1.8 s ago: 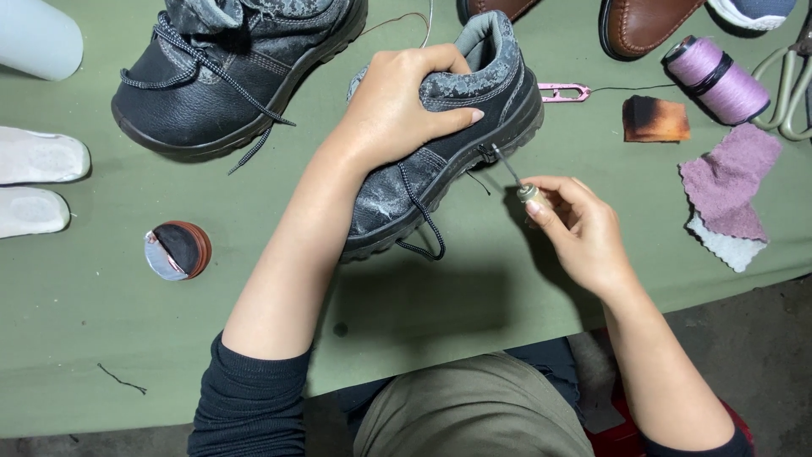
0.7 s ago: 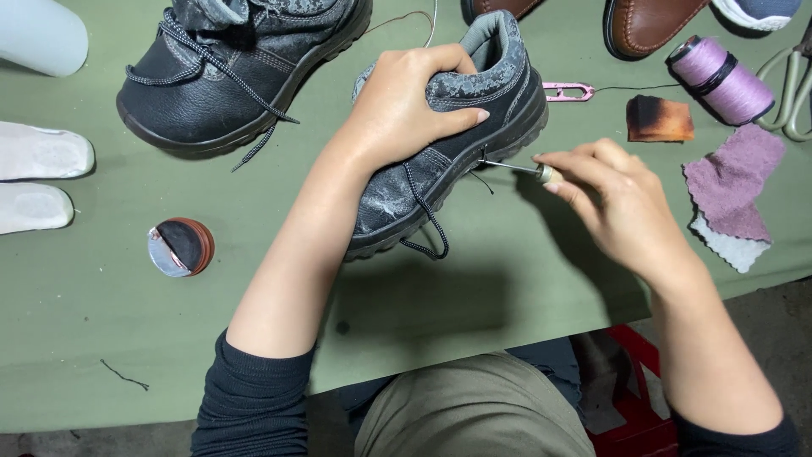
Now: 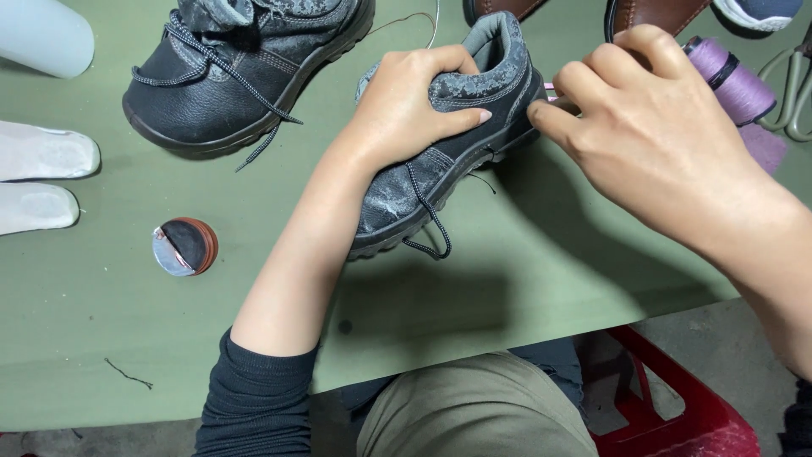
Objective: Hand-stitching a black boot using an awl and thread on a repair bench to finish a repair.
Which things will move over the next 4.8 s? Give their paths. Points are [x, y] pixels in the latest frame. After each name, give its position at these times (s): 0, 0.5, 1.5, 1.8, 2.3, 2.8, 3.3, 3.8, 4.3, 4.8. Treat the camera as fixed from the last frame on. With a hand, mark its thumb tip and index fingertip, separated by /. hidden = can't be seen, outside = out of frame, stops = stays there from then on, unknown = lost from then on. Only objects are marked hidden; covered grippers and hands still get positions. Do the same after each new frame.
wooden-handled awl: [562, 110] [572, 99] [548, 163] [544, 174] [539, 183] [541, 184] [538, 187] [557, 181] [567, 167] [568, 156]
right hand: [586, 104]/[564, 117] [597, 88]/[570, 110] [553, 167]/[536, 153] [550, 178]/[535, 164] [546, 187]/[529, 176] [546, 186]/[530, 177] [546, 192]/[528, 183] [562, 187]/[547, 172] [572, 175]/[555, 155] [576, 163]/[558, 144]

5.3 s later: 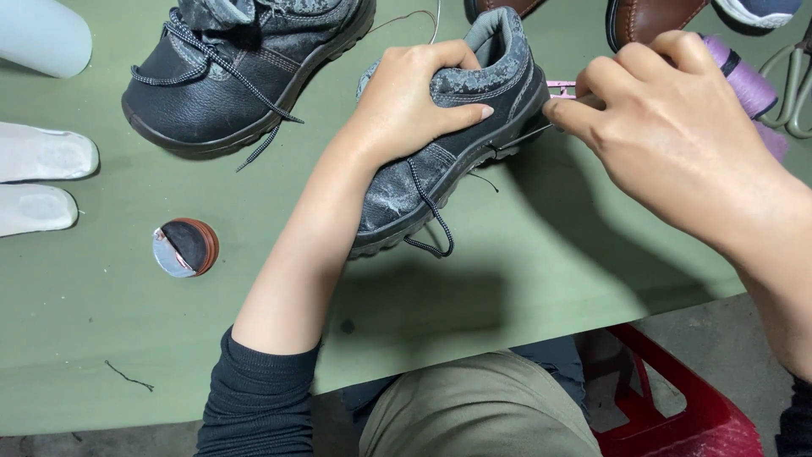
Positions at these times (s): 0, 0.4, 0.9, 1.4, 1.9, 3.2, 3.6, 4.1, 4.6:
worn black work boot: [448, 145] [447, 145] [448, 144] [449, 144] [448, 145] [450, 145] [450, 147] [442, 139] [431, 135]
wooden-handled awl: [568, 119] [562, 126] [551, 158] [537, 184] [524, 197] [523, 204] [609, 187] [604, 197] [604, 197]
dark stitching thread: [485, 178] [485, 178] [485, 178] [485, 178] [485, 178] [485, 178] [485, 178] [485, 178] [540, 155]
left hand: [485, 110]/[474, 90] [484, 110]/[473, 88] [485, 109]/[476, 88] [486, 110]/[475, 88] [486, 111]/[477, 89] [489, 109]/[478, 88] [488, 112]/[477, 93] [504, 90]/[460, 98] [496, 14]/[478, 71]
right hand: [596, 104]/[574, 116] [592, 118]/[562, 119] [554, 166]/[537, 150] [543, 188]/[526, 176] [531, 197]/[510, 189] [532, 202]/[508, 196] [621, 176]/[611, 162] [558, 182]/[570, 154] [493, 156]/[517, 162]

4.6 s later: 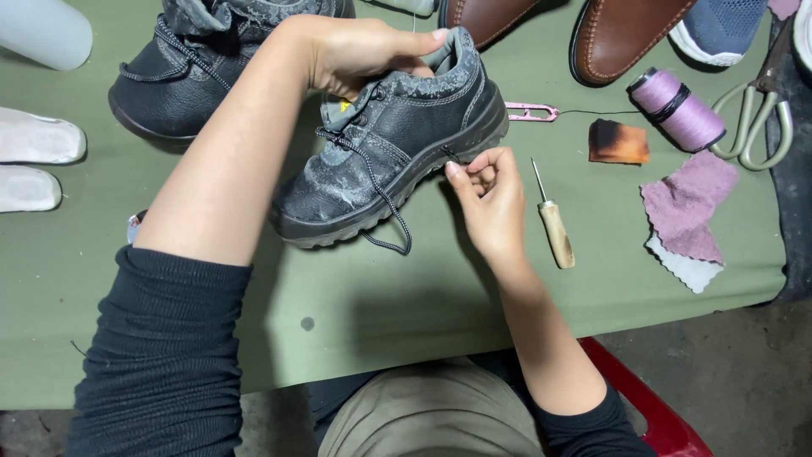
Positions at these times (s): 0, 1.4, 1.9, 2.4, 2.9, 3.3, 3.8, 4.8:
worn black work boot: [393, 143] [386, 136] [387, 141] [386, 143] [388, 140] [370, 145] [405, 145] [454, 189]
dark stitching thread: [454, 157] [455, 118] [441, 109] [437, 106] [438, 108] [421, 124] hidden hidden
left hand: [449, 37]/[436, 87] [403, 62]/[418, 38] [395, 64]/[400, 33] [382, 67]/[392, 33] [379, 62]/[388, 30] [319, 81]/[282, 25] [400, 239]/[344, 194] [430, 277]/[383, 208]
right hand: [452, 167]/[475, 175] [472, 118]/[474, 133] [469, 101]/[474, 115] [465, 90]/[480, 105] [464, 89]/[480, 104] [520, 229]/[519, 224] [515, 240]/[526, 211] [479, 257]/[495, 212]

